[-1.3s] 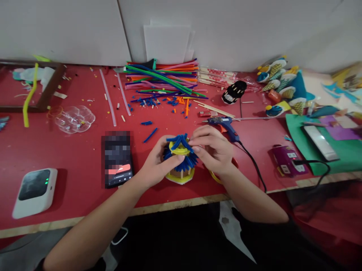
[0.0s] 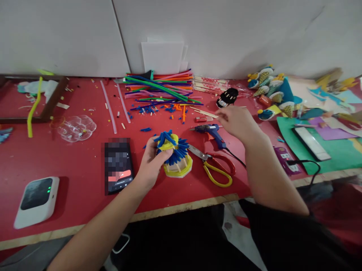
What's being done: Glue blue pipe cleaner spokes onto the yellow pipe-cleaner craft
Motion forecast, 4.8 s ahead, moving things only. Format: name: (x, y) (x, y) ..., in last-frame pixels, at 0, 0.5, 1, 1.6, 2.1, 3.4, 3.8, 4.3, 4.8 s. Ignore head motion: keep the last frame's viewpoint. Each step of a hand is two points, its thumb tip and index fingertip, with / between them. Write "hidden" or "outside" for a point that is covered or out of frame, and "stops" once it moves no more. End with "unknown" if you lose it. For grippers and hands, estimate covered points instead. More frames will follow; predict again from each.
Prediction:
blue and yellow pipe-cleaner craft: (173, 153) (168, 151) (172, 152) (173, 149) (176, 143) (173, 143) (173, 143) (172, 140) (165, 140)
red lighter: (204, 119) (203, 113) (224, 121) (206, 128) (207, 133) (195, 142) (190, 144) (201, 129) (197, 143)
left hand: (174, 149)/(163, 143) (159, 141)/(159, 141) (166, 166)/(165, 135) (183, 169)/(165, 138) (181, 166)/(161, 137) (178, 155)/(165, 139) (180, 158)/(164, 140) (180, 153)/(162, 138) (180, 152)/(162, 139)
right hand: (217, 119)/(211, 121) (208, 117)/(207, 116) (206, 128)/(209, 122) (209, 131)/(194, 131) (201, 141)/(197, 138) (195, 145)/(198, 148) (191, 148)/(198, 150) (199, 133)/(195, 134) (182, 153)/(187, 151)

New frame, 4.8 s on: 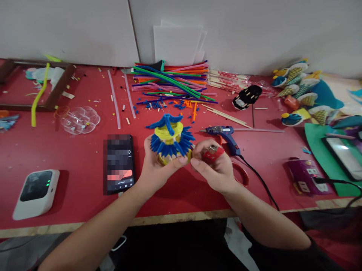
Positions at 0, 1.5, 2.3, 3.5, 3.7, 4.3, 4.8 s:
blue and yellow pipe-cleaner craft: (171, 141) (180, 147) (179, 145) (180, 146) (180, 145) (179, 145) (172, 144)
red lighter: (213, 153) (207, 153) (210, 144) (209, 146) (209, 148) (214, 141) (215, 153)
right hand: (191, 160)/(196, 157) (208, 149)/(209, 157) (215, 140)/(211, 149) (210, 141)/(208, 151) (207, 144)/(210, 150) (215, 132)/(212, 145) (222, 150)/(206, 156)

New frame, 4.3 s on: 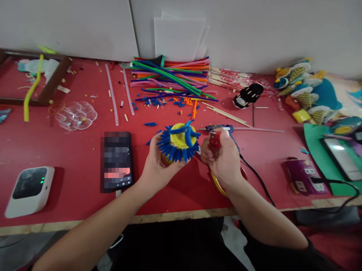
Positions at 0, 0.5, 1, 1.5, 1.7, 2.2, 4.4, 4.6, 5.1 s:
red lighter: (214, 140) (215, 152) (207, 155) (204, 158) (203, 157) (209, 151) (208, 159) (203, 159) (200, 159)
left hand: (190, 159)/(168, 136) (192, 160)/(177, 146) (189, 169)/(164, 140) stops
right hand: (216, 130)/(212, 144) (223, 148)/(206, 155) (208, 157)/(208, 157) (203, 159)/(206, 158) (203, 160)/(208, 159) (210, 153)/(213, 154) (211, 159)/(211, 161) (204, 158)/(208, 161) (200, 159)/(205, 162)

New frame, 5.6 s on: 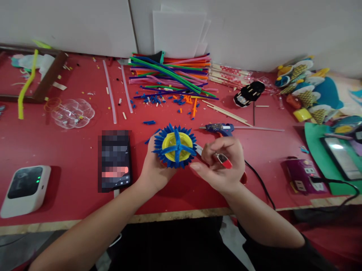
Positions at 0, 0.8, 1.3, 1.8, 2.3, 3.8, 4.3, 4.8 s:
blue and yellow pipe-cleaner craft: (175, 147) (180, 149) (181, 149) (186, 151) (186, 152) (178, 146) (178, 147) (179, 150)
red lighter: (225, 160) (231, 168) (228, 170) (228, 158) (230, 156) (202, 151) (208, 147) (224, 113)
left hand: (182, 164)/(167, 144) (187, 166)/(173, 140) (190, 166)/(176, 143) (194, 170)/(181, 145) (196, 172)/(183, 147) (184, 163)/(171, 145) (183, 163)/(171, 145) (187, 163)/(178, 143)
right hand: (190, 164)/(211, 154) (198, 158)/(218, 156) (200, 158)/(205, 153) (203, 153)/(202, 147) (208, 152)/(203, 150) (203, 153)/(207, 158) (216, 141)/(210, 148) (214, 119)/(214, 114)

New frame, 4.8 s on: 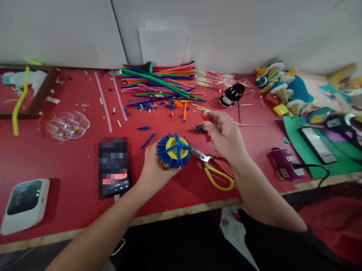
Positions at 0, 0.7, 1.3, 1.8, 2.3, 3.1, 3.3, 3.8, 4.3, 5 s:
blue hot glue gun: (201, 128) (201, 128) (215, 129) stops
short blue pipe cleaner piece: (146, 127) (146, 127) (146, 130) (164, 131) (190, 151) (187, 157) stops
left hand: (182, 163)/(172, 145) (158, 180)/(151, 145) (143, 131)/(144, 131) (162, 132)/(161, 134) (186, 149)/(181, 150) (196, 180)/(174, 140) (192, 178)/(176, 142) (184, 164)/(178, 145) stops
right hand: (202, 120)/(202, 116) (212, 122)/(209, 119) (224, 141)/(221, 140) (213, 144)/(206, 141) (196, 154)/(190, 156) (190, 159)/(189, 162) (188, 161)/(188, 163) (187, 164)/(187, 165) (188, 165)/(185, 159) (188, 163)/(183, 160)

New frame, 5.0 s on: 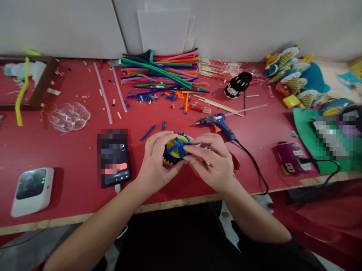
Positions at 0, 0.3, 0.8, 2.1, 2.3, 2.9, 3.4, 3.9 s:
short blue pipe cleaner piece: (163, 125) (163, 125) (163, 125) (163, 125) (163, 125) (164, 124) (183, 118) (193, 158)
left hand: (185, 158)/(178, 138) (185, 158)/(178, 137) (186, 160)/(171, 134) (187, 164)/(169, 136) (184, 168)/(170, 139) (147, 172)/(127, 135) (170, 167)/(175, 147) (184, 166)/(181, 145)
right hand: (186, 154)/(181, 151) (185, 154)/(182, 151) (185, 154)/(182, 152) (188, 157)/(187, 152) (206, 134)/(207, 137) (166, 128)/(164, 129) (183, 124)/(181, 121) (191, 163)/(193, 159)

